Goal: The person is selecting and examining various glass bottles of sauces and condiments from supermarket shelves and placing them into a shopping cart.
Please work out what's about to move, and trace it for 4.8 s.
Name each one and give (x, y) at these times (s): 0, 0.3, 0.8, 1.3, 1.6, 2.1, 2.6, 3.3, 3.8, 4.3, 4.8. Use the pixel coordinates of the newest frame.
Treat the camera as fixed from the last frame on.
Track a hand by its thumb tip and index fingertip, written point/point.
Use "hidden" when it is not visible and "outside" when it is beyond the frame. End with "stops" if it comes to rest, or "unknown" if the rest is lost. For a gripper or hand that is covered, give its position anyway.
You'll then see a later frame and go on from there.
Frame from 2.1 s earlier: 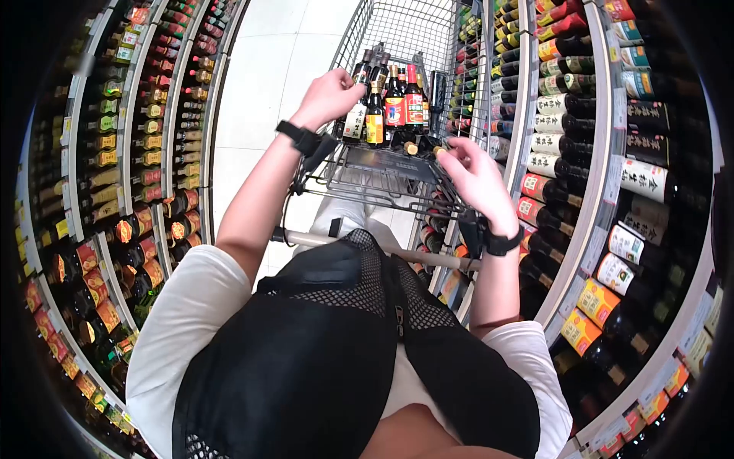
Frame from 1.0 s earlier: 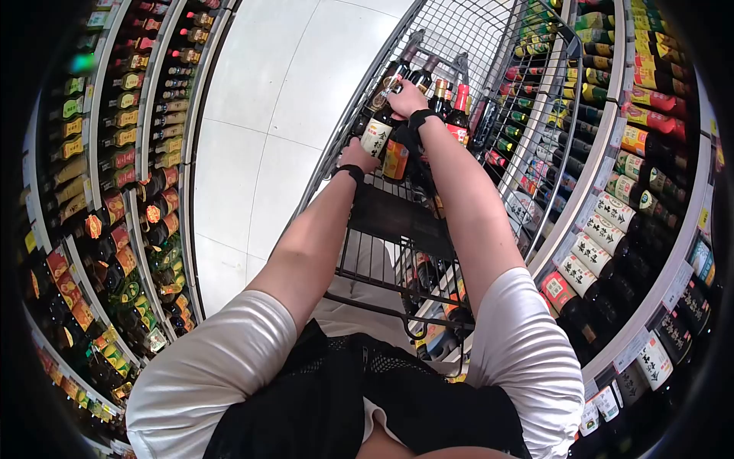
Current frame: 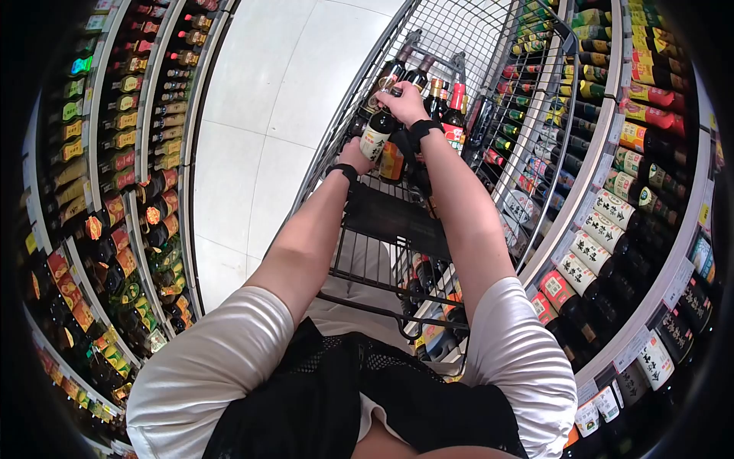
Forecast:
dark soy sauce bottle with cream label and black cap: (377, 133) (382, 134) (442, 127) (575, 315) outside hidden hidden hidden outside outside outside
left hand: (375, 165)/(362, 142) (381, 167)/(366, 144) (425, 161)/(428, 135) (491, 321)/(533, 260) outside/(517, 440) outside outside outside outside outside outside
right hand: (376, 94)/(387, 93) (384, 97)/(389, 96) (471, 80)/(476, 84) (694, 222)/(679, 203) unknown

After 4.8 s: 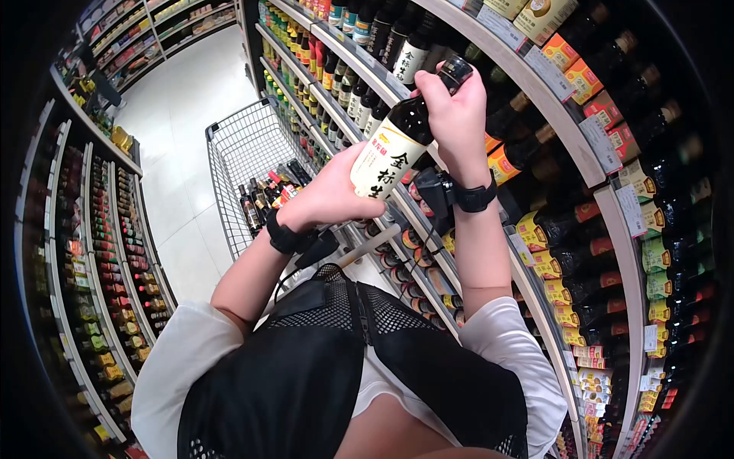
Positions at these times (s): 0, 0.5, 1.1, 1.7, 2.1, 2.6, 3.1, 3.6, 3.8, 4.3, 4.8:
dark soy sauce bottle with cream label and black cap: (397, 146) (417, 69) (416, 48) (420, 58) (420, 61) (422, 62) (422, 65) (423, 66) (424, 63) (434, 82) (434, 82)
left hand: (384, 208)/(392, 160) (412, 118)/(395, 84) (419, 84)/(412, 61) (420, 93)/(414, 77) (417, 98)/(412, 81) (425, 98)/(409, 89) (424, 97)/(408, 91) (415, 97)/(408, 90) (420, 97)/(406, 92) (425, 92)/(407, 76) (473, 69)/(455, 53)
right hand: (418, 72)/(432, 66) (464, 21)/(479, 25) (422, 12)/(444, 12) (423, 35)/(441, 31) (426, 38)/(442, 40) (433, 32)/(441, 49) (435, 36)/(439, 48) (433, 42)/(431, 50) (436, 43)/(452, 45) (464, 136)/(465, 135) (451, 167)/(452, 166)

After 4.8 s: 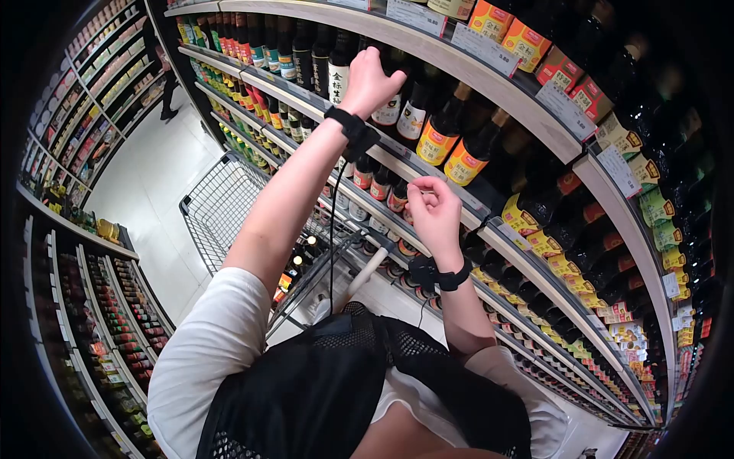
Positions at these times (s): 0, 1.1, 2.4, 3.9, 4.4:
soy sauce bottle with white label and green cap: (389, 106) (386, 105) (306, 231) (326, 265) (323, 271)
left hand: (403, 70)/(380, 60) (400, 67)/(391, 68) (214, 162)/(221, 178) (259, 178)/(282, 190) (259, 179)/(274, 191)
right hand: (410, 187)/(411, 184) (415, 204)/(415, 201) (351, 294)/(368, 227) (347, 328)/(362, 257) (342, 341)/(348, 260)

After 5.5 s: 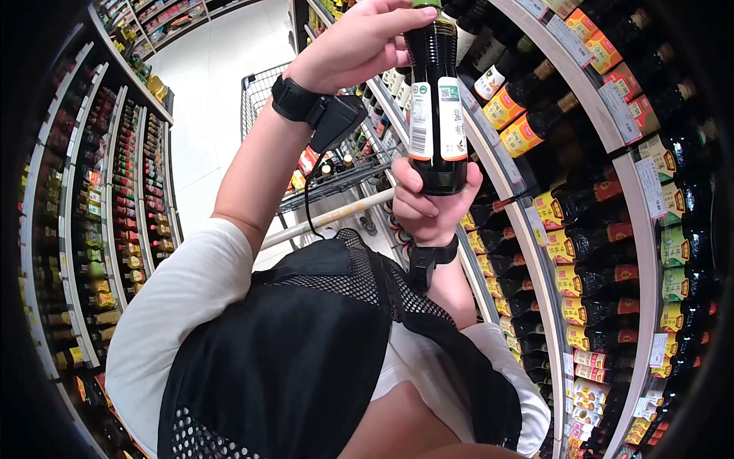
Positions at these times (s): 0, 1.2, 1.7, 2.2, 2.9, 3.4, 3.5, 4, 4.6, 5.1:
soy sauce bottle with white label and green cap: (436, 101) (432, 104) (423, 104) (409, 104) (397, 99) (412, 100) (416, 100) (442, 101) (435, 90) (442, 93)
left hand: (425, 10)/(436, 10) (413, 18)/(427, 20) (450, 43)/(453, 37) (426, 28)/(431, 18) (398, 17)/outside (441, 24)/(440, 19) (447, 29)/(449, 21) (446, 48)/(456, 31) (453, 138)/(450, 113) (451, 143)/(453, 107)
right hand: (482, 164)/(405, 135) (425, 171)/(429, 119) (389, 167)/(441, 114) (373, 187)/(441, 118) (363, 184)/(428, 116) (375, 166)/(438, 99) (383, 167)/(439, 98) (408, 167)/(448, 105) (415, 172)/(447, 103) (459, 128)/(465, 101)

